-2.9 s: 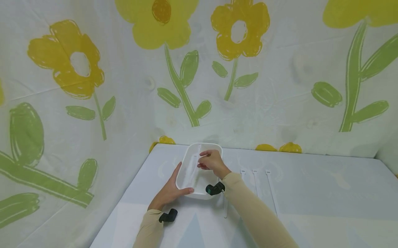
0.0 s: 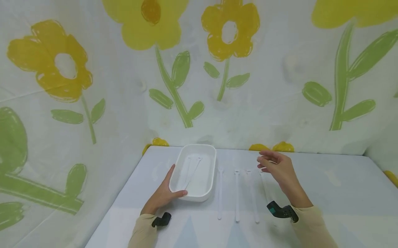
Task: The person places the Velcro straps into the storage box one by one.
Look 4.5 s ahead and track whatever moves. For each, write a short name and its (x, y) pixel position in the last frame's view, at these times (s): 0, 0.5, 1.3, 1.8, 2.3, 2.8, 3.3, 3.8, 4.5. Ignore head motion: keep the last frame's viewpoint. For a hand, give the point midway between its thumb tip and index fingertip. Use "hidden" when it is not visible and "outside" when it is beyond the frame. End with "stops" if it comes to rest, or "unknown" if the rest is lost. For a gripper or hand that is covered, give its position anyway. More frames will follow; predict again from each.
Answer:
right hand: (258, 155) (269, 161) (271, 173) (269, 177) (268, 183) (268, 187) (268, 188) stops

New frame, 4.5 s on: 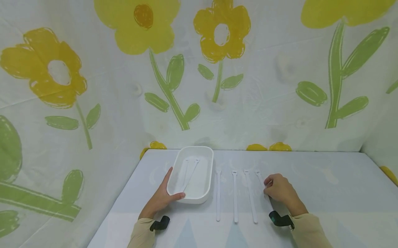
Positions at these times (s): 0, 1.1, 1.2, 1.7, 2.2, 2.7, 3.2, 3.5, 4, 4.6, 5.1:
white Velcro strap: (268, 195) (266, 195) (265, 194) (265, 191) (263, 186) (261, 182) (254, 176) (246, 173) (230, 166) (214, 159) (204, 157)
right hand: (266, 189) (265, 186) (265, 185) (264, 181) (263, 176) (261, 172) (254, 166) (246, 162) (231, 157) (215, 151) (205, 149)

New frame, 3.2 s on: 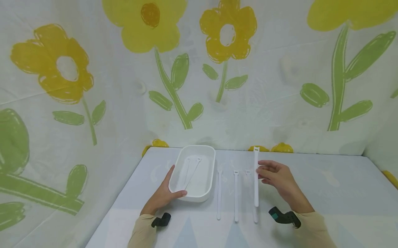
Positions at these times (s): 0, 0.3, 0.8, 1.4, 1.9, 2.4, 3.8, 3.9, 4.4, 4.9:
white Velcro strap: (256, 176) (248, 173) (233, 166) (216, 159) (206, 156) (197, 157) (190, 164) stops
right hand: (256, 166) (249, 163) (234, 157) (217, 150) (207, 148) (198, 150) (191, 156) stops

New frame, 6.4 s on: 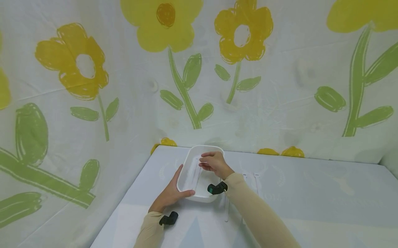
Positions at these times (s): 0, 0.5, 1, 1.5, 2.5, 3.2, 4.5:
right hand: (199, 159) (208, 153) (224, 149) (242, 152) (264, 162) (267, 171) (261, 187)

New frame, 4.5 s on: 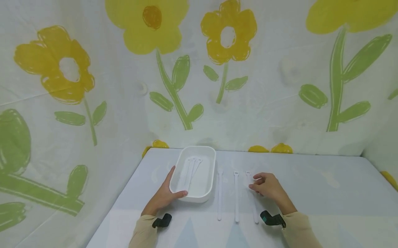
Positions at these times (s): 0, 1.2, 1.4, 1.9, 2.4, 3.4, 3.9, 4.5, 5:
white Velcro strap: (252, 197) (254, 195) (255, 194) (254, 194) (255, 193) (253, 184) (250, 181) (244, 175) (236, 167)
right hand: (252, 184) (254, 188) (254, 188) (254, 188) (253, 186) (252, 177) (250, 174) (244, 168) (236, 160)

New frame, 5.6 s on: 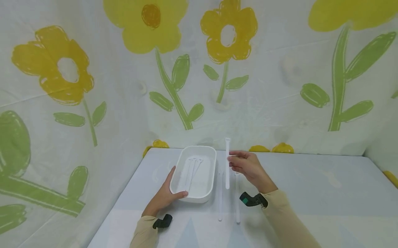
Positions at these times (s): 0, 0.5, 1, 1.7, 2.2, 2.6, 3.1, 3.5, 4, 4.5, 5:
white Velcro strap: (228, 164) (217, 160) (209, 156) (196, 161) (192, 166) stops
right hand: (228, 155) (218, 153) (210, 149) (197, 155) (192, 157) (192, 159) stops

